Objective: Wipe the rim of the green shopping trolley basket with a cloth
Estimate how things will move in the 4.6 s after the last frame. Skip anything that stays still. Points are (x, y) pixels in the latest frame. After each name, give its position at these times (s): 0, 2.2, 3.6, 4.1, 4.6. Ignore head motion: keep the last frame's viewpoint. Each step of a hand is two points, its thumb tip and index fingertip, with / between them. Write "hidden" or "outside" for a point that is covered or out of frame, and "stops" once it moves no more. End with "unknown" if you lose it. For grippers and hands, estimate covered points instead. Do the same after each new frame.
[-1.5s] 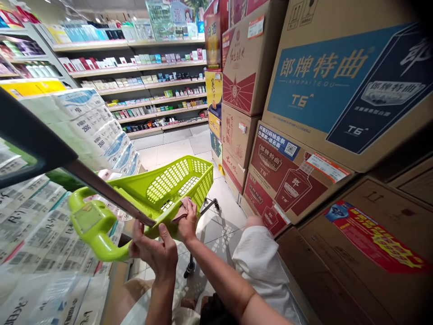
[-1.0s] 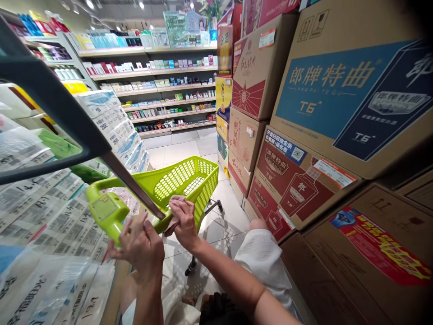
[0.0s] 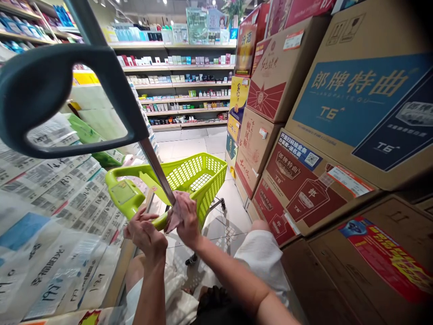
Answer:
green shopping trolley: (176, 188) (186, 183) (192, 184) (184, 182) (188, 182)
pink cloth: (176, 214) (212, 212) (226, 190) (209, 181) hidden
left hand: (145, 222)/(150, 210) (157, 196)/(157, 189) (180, 196)/(175, 193) (180, 197)/(174, 196) (189, 199)/(182, 198)
right hand: (177, 211)/(176, 194) (214, 207)/(219, 193) (224, 195)/(219, 187) (217, 182)/(218, 185) unknown

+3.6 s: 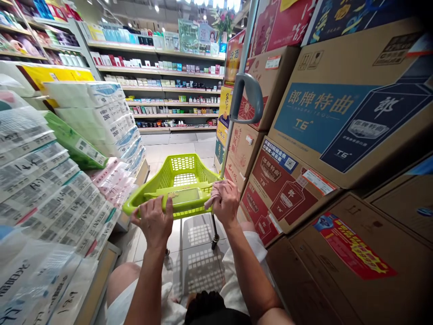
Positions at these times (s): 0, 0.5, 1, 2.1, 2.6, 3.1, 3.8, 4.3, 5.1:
green shopping trolley: (181, 188) (174, 186) (177, 186) (171, 185) (179, 184) (180, 183) (177, 182) (171, 187) (171, 193)
pink cloth: (215, 193) (198, 186) hidden (173, 186) (218, 176) (224, 175) (199, 178) (197, 183) (205, 195)
left hand: (169, 200)/(164, 197) (169, 200)/(162, 200) (178, 203)/(171, 202) (159, 213)/(162, 207) (162, 211)/(165, 205) (172, 207)/(170, 200) (171, 215)/(170, 193) (180, 203)/(183, 196) (189, 206)/(191, 202)
right hand: (213, 198)/(208, 191) (206, 186)/(207, 189) unknown

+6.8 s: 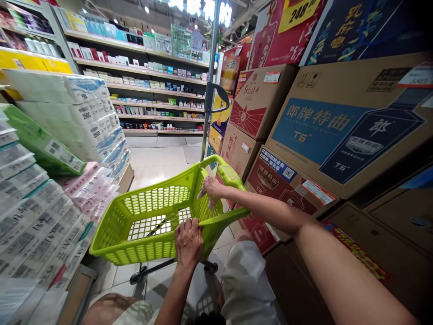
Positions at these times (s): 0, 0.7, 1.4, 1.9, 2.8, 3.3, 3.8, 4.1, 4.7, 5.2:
green shopping trolley: (166, 215) (171, 210) (173, 210) (174, 210) (167, 212) (162, 217) (160, 218) (161, 218) (158, 219) (157, 217)
pink cloth: (205, 190) (201, 208) (230, 200) (238, 192) (222, 199) (214, 203) (206, 203) (214, 196) (191, 218) (196, 212)
left hand: (198, 226)/(200, 225) (188, 224)/(186, 225) (186, 222)/(184, 226) (188, 220)/(186, 224) (188, 216)/(183, 220) (187, 217)/(183, 220) (185, 221)/(183, 220) (186, 221)/(182, 220) (171, 225)/(173, 234) (171, 223)/(176, 229)
right hand: (203, 194)/(203, 186) (196, 218)/(198, 218) (224, 208)/(231, 197) (236, 199)/(242, 193) (218, 203)/(226, 196) (210, 208)/(221, 199) (207, 210)/(201, 204) (209, 206)/(205, 201) (192, 223)/(188, 223) (194, 218)/(190, 218)

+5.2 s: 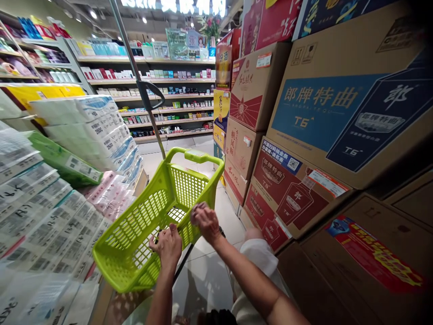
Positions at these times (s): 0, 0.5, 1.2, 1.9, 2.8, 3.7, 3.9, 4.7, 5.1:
pink cloth: (198, 212) (192, 212) (197, 201) (197, 200) (176, 228) (145, 275) (173, 241) (191, 210) (200, 204)
left hand: (172, 225)/(179, 230) (173, 227)/(181, 233) (161, 236)/(169, 247) (152, 242)/(164, 249) unknown
right hand: (196, 219)/(192, 219) (194, 217)/(190, 215) (193, 210)/(186, 206) (191, 210)/(186, 206) (168, 244)/(162, 239) (148, 292)/(142, 294) (167, 258)/(161, 260) (190, 217)/(186, 214) (201, 205)/(203, 196)

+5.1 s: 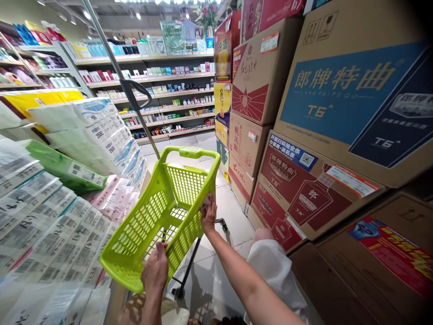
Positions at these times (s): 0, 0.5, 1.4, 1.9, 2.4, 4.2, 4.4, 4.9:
green shopping trolley: (168, 217) (167, 216) (174, 218) (171, 219) (166, 222) (159, 219) (161, 215) (157, 217)
pink cloth: (206, 205) (209, 204) (210, 204) (204, 205) (199, 205) (196, 228) (195, 214) (197, 209)
left hand: (160, 241)/(168, 247) (166, 237)/(171, 241) (191, 235)/(195, 237) (191, 233)/(197, 238) (186, 233)/(192, 236) (190, 252)/(193, 255) (194, 246)/(198, 247) (181, 251)/(185, 256)
right hand: (207, 206)/(209, 196) (208, 205)/(209, 194) (210, 200)/(209, 191) (206, 203)/(203, 194) (198, 209)/(197, 199) (194, 225)/(190, 223) (195, 220)/(191, 214) (198, 217)/(193, 214)

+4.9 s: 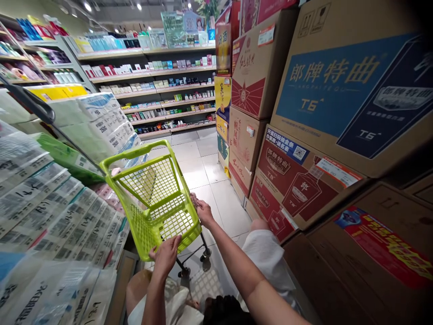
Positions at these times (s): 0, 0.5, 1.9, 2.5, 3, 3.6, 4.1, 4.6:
green shopping trolley: (157, 206) (156, 206) (159, 197) (161, 196) (161, 195) (161, 191) (159, 196) (158, 198)
pink cloth: (194, 200) (204, 216) (213, 199) (217, 201) (219, 204) (220, 197) (221, 205) (222, 211)
left hand: (179, 237)/(182, 242) (185, 235)/(188, 240) (194, 230)/(196, 236) (202, 225)/(201, 233) (207, 222)/(206, 229) (202, 224)/(200, 231) (206, 224)/(205, 229) (210, 221)/(209, 226)
right hand: (195, 207)/(191, 204) (202, 212)/(199, 215) (213, 210)/(211, 201) (214, 209)/(214, 202) (216, 210)/(213, 202) (218, 206)/(218, 197) (220, 208)/(218, 203) (218, 217)/(216, 208)

